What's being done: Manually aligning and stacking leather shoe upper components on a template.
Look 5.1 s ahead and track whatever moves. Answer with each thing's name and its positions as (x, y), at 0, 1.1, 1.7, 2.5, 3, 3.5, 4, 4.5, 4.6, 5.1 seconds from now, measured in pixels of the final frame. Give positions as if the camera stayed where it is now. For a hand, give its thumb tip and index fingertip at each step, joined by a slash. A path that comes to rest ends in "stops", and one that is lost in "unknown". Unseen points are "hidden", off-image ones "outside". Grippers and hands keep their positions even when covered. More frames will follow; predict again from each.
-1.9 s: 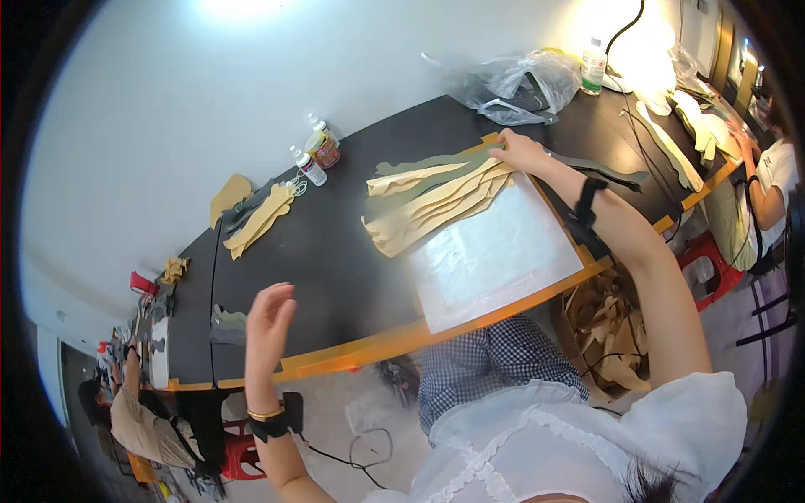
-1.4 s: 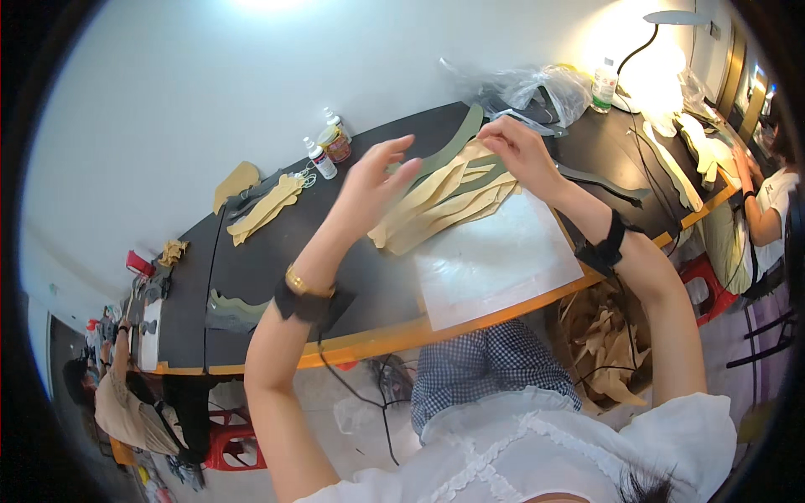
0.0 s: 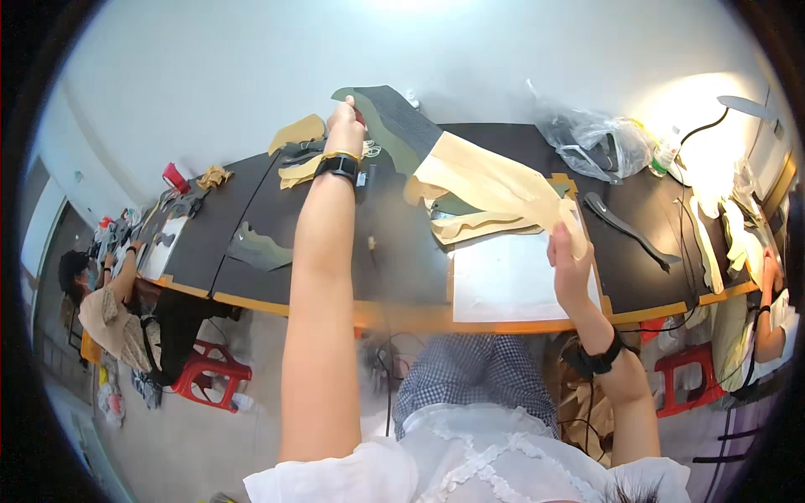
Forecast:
green and dark mesh shoe upper panel: (396, 127) (531, 275) (531, 264) (537, 277) (537, 277) (537, 277) (537, 277) (537, 277) (514, 278) (522, 300)
tan backing paper sheet: (496, 184) (648, 418) (633, 396) (626, 396) (652, 371) (629, 369) hidden hidden hidden hidden
green leather strip with white swoosh: (633, 234) (633, 234) (633, 234) (633, 234) (645, 223) (626, 277) (559, 318) (590, 296) (586, 290) (554, 266)
left hand: (346, 95)/(348, 98) (568, 262)/(563, 266) (566, 251)/(562, 251) (583, 208)/(603, 196) (596, 211)/(605, 197) (567, 278)/(580, 255) (505, 335)/(521, 304) (461, 290)/(442, 251) (461, 296)/(444, 258) (456, 279)/(454, 266)
right hand: (557, 224)/(546, 246) (597, 444)/(592, 446) (611, 424)/(608, 420) (568, 444)/(572, 438) (586, 428)/(589, 423) (547, 399)/(552, 391) (563, 353)/(542, 335) (571, 287)/(571, 304) (565, 282)/(565, 300) (526, 263)/(535, 281)

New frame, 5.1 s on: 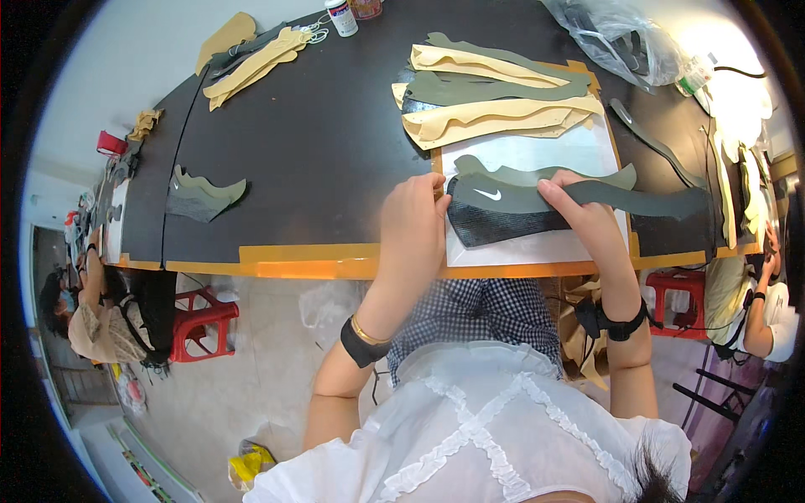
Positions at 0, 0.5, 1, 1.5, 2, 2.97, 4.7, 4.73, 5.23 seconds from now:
green and dark mesh shoe upper panel: (528, 211) (528, 211) (528, 211) (528, 211) (528, 211) (528, 211) (528, 211) (528, 211) (525, 193)
green leather strip with white swoosh: (581, 192) (567, 185) stops
right hand: (543, 184)/(552, 205) (532, 180)/(543, 195) (530, 183)/(539, 196) (530, 186)/(537, 195) (528, 192)/(535, 193) (615, 183)/(622, 192) (611, 192)/(621, 195) stops

